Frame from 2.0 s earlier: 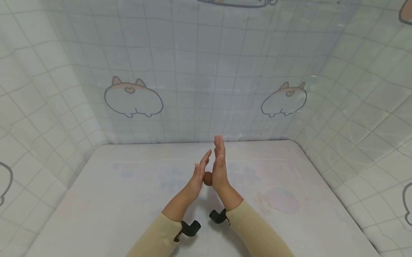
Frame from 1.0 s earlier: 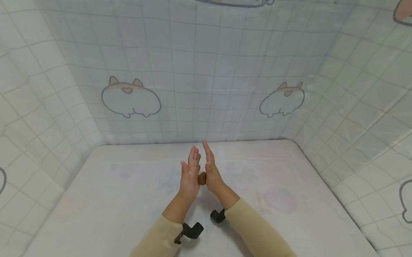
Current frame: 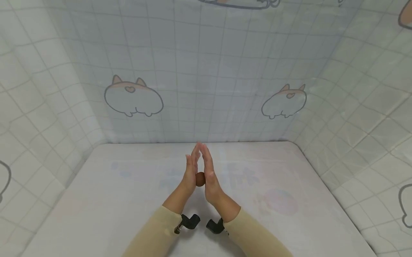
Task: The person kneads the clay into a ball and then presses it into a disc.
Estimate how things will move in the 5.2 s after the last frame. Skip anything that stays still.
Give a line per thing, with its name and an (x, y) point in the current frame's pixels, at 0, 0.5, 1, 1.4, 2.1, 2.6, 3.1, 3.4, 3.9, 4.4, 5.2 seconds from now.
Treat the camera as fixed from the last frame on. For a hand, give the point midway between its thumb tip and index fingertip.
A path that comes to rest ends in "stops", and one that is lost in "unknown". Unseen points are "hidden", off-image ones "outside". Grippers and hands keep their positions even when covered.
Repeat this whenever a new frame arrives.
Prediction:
left hand: (186, 148) (189, 151) (181, 149) (176, 144) (192, 153) (194, 158) (193, 159) (190, 156) (188, 149) (185, 145) (197, 158)
right hand: (201, 159) (199, 154) (200, 156) (196, 166) (202, 155) (207, 148) (208, 147) (207, 150) (201, 156) (202, 158) (208, 145)

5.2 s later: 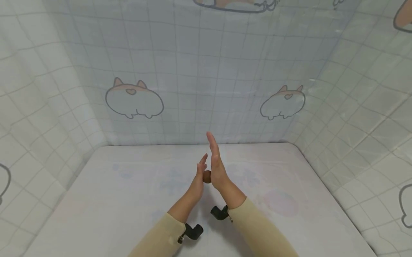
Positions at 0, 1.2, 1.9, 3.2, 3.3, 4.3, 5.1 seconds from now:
brown clay ball: (207, 176) (201, 180) (197, 177) (199, 178) (199, 178) (200, 179) (196, 181)
left hand: (196, 158) (183, 154) (180, 146) (184, 152) (183, 152) (186, 156) (182, 151)
right hand: (207, 144) (197, 158) (196, 162) (197, 158) (196, 159) (198, 157) (195, 163)

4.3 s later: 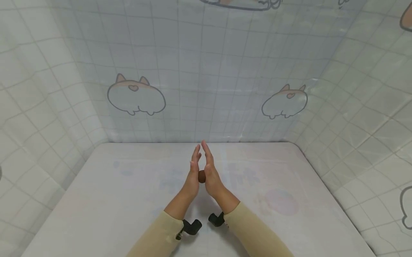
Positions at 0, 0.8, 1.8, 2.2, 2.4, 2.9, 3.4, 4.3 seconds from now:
right hand: (200, 154) (198, 160) (201, 157) (197, 162) (198, 163) (205, 156) (203, 157) (208, 154)

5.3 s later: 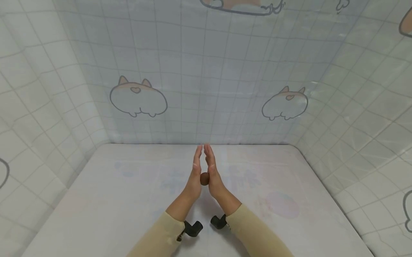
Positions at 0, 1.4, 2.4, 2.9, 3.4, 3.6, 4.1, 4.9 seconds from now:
right hand: (205, 155) (209, 149) (203, 157) (206, 152) (204, 153) (204, 156) (201, 164) (210, 152)

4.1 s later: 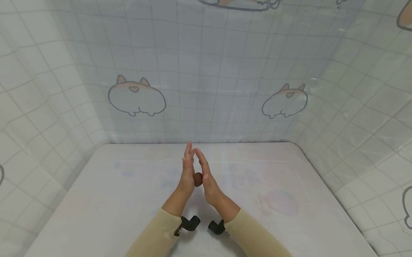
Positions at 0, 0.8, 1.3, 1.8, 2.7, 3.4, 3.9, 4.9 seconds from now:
brown clay ball: (198, 179) (206, 178) (204, 178) (203, 178) (208, 179) (205, 179) (205, 179) (209, 176)
left hand: (180, 149) (193, 157) (190, 153) (189, 150) (196, 157) (191, 151) (190, 151) (196, 153)
right hand: (196, 163) (206, 151) (202, 156) (202, 158) (209, 151) (204, 158) (207, 157) (209, 150)

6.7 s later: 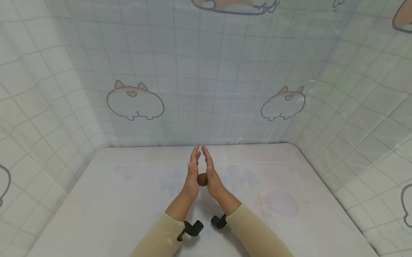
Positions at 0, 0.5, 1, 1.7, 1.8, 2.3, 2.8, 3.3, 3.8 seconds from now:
left hand: (187, 154) (184, 149) (189, 154) (195, 162) (194, 162) (191, 160) (188, 154) (190, 156) (194, 162)
right hand: (201, 157) (198, 161) (199, 159) (205, 153) (205, 154) (204, 157) (201, 165) (202, 165) (204, 156)

